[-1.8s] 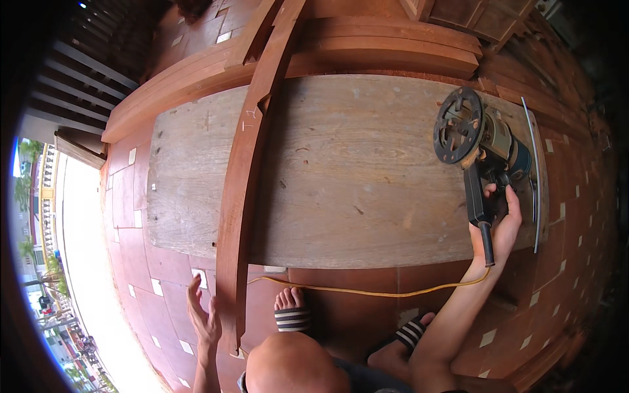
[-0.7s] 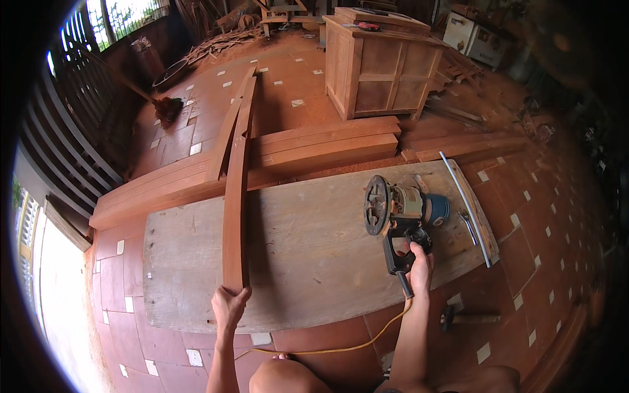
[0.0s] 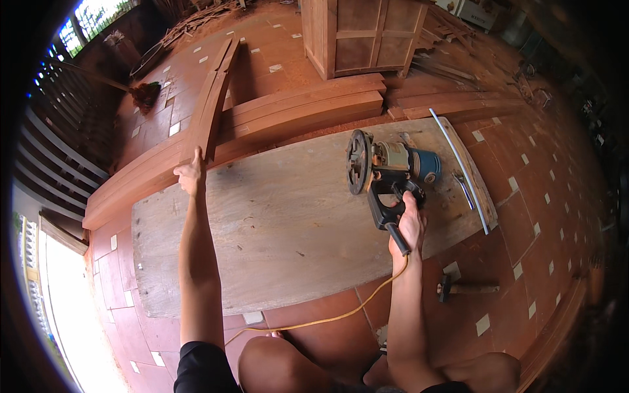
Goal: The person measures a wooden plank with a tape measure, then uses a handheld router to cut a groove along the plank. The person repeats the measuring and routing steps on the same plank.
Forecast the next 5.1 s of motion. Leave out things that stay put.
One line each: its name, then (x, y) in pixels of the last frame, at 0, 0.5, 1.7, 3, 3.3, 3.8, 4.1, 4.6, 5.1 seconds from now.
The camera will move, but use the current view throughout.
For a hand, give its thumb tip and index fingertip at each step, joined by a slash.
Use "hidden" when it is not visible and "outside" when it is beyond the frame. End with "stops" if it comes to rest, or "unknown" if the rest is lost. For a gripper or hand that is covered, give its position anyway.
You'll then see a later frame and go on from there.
blue handheld router with black handle: (392, 165) (394, 146) (390, 132) stops
left hand: (203, 149)/(182, 171) (232, 187)/(220, 185) (315, 172)/(301, 163) (315, 183)/(302, 174) unknown
right hand: (407, 191)/(405, 191) (378, 150)/(377, 162) outside outside outside outside outside outside outside

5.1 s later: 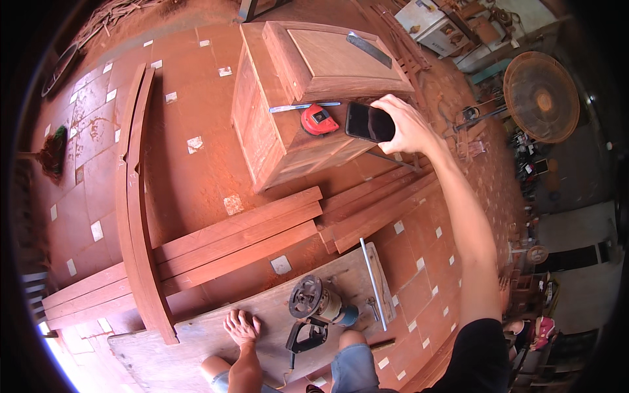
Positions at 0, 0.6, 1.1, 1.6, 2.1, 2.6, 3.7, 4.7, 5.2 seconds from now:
left hand: (255, 319)/(242, 311) (251, 315)/(239, 307) (220, 299)/(211, 287) (233, 380)/(225, 372) outside unknown
right hand: (384, 141)/(376, 105) (378, 168)/(379, 139) (377, 360)/(392, 351) outside outside outside outside (510, 380)/(501, 384) (543, 329)/(531, 337)

